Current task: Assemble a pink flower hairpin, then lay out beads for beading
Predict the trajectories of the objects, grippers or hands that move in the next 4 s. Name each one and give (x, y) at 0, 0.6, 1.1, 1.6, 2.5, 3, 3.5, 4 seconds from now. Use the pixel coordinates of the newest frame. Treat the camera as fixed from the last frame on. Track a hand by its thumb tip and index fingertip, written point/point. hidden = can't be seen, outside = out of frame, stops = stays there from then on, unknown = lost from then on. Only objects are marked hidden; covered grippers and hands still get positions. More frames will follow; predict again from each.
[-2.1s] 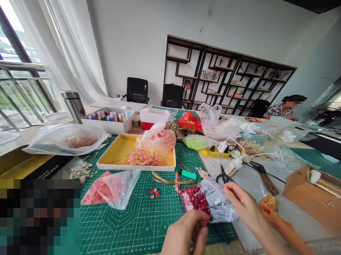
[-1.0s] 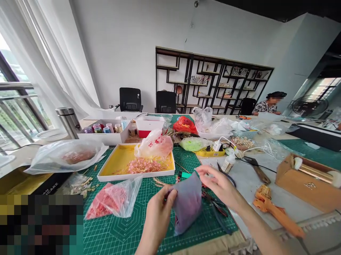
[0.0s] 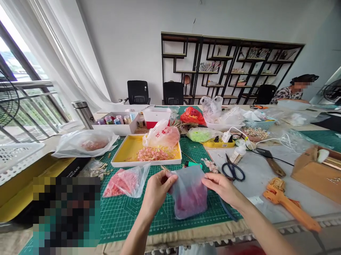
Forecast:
clear bag of dark red beads: (189, 193) (199, 184) (207, 191) (215, 197) (213, 199) stops
black scissors: (232, 169) (232, 169) (232, 169) (232, 169) (232, 168) (234, 164) (264, 211) (256, 204)
left hand: (177, 173)/(173, 183) (182, 167)/(182, 175) unknown
right hand: (202, 177)/(203, 186) (210, 167)/(210, 176) unknown

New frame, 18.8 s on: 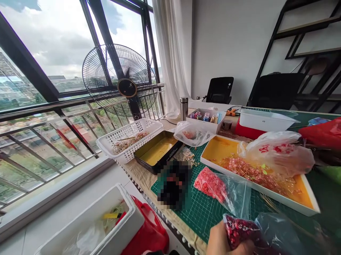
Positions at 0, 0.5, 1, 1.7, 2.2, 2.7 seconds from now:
clear bag of dark red beads: hidden (261, 238) outside outside (266, 254) (267, 254)

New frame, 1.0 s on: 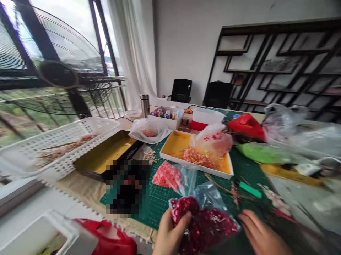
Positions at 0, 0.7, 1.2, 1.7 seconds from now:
left hand: (191, 211)/(190, 209) (207, 210)/(200, 209) (202, 207)/(197, 203) (202, 207)/(196, 207)
right hand: (244, 224)/(235, 219) (265, 236)/(253, 230) (241, 238)/(229, 228) (235, 236)/(236, 233)

